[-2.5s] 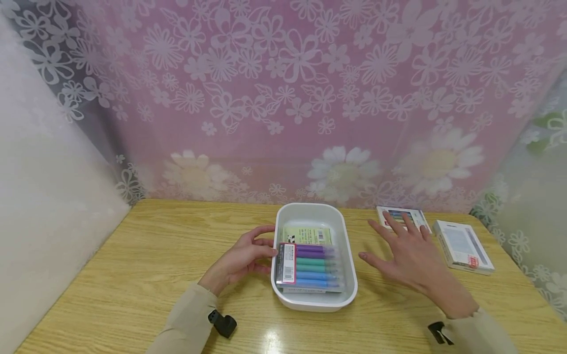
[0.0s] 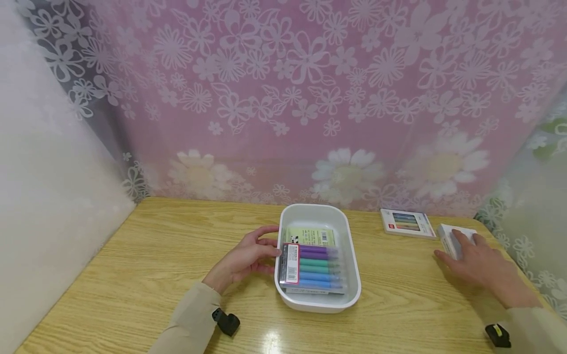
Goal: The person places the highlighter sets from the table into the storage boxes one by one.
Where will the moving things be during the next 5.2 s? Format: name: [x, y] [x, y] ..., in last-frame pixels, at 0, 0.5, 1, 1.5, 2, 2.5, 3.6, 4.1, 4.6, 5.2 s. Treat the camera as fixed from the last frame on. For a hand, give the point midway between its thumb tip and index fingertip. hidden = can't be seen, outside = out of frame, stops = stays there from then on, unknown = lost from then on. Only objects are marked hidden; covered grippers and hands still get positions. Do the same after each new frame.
white highlighter box with pale blue picture: [466, 247] [465, 251] [465, 259] [466, 262] [462, 256] [446, 249] [420, 235] [409, 230] [398, 222] [387, 217]
right hand: [451, 240] [458, 245] [461, 252] [463, 256] [457, 254] [442, 251] [416, 240] [409, 235] [401, 229] [391, 225]

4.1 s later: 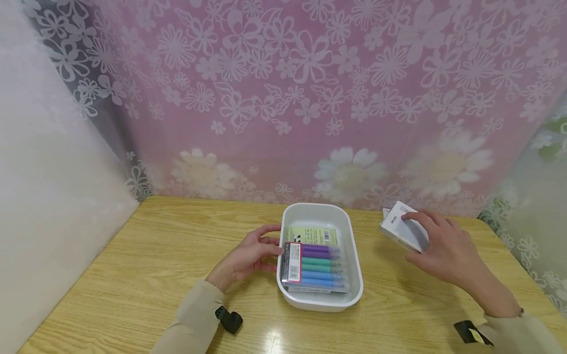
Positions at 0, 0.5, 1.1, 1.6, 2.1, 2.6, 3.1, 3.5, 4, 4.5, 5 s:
white highlighter box with pale blue picture: [411, 229] [401, 222] [391, 218] [384, 216] [374, 213] [362, 214] [346, 217] [332, 218] [323, 221] [318, 224] [315, 228]
right hand: [412, 235] [404, 229] [394, 225] [387, 223] [377, 219] [366, 220] [352, 222] [337, 225] [328, 229] [323, 230] [320, 234]

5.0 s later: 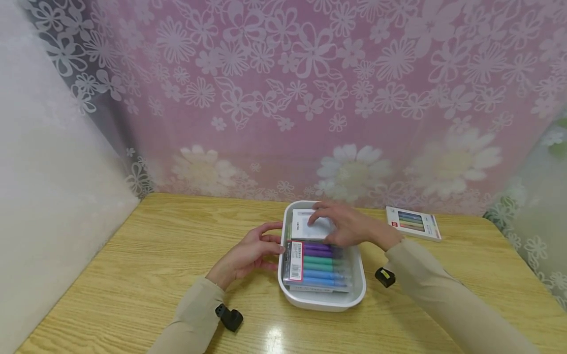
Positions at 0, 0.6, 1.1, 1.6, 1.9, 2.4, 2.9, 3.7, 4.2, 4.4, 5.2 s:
white highlighter box with multicolored pens and red logo: [413, 222] [413, 222] [413, 222] [413, 222] [413, 222] [413, 222] [413, 222] [413, 222] [416, 223] [416, 223] [418, 235]
right hand: [323, 233] [320, 237] [321, 237] [325, 235] [327, 233] [343, 231] [367, 227] [391, 225] [401, 224] [404, 226] [401, 241]

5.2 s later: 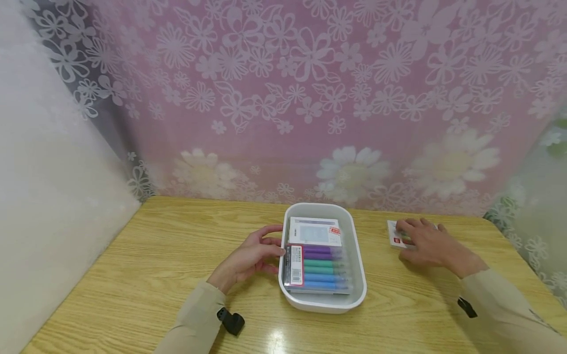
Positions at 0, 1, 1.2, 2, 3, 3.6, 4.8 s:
white highlighter box with multicolored pens and red logo: [414, 236] [409, 245] [408, 243] [393, 245] [356, 243] [331, 246] [322, 264]
right hand: [401, 242] [400, 247] [401, 243] [386, 245] [355, 246] [335, 250] [323, 271]

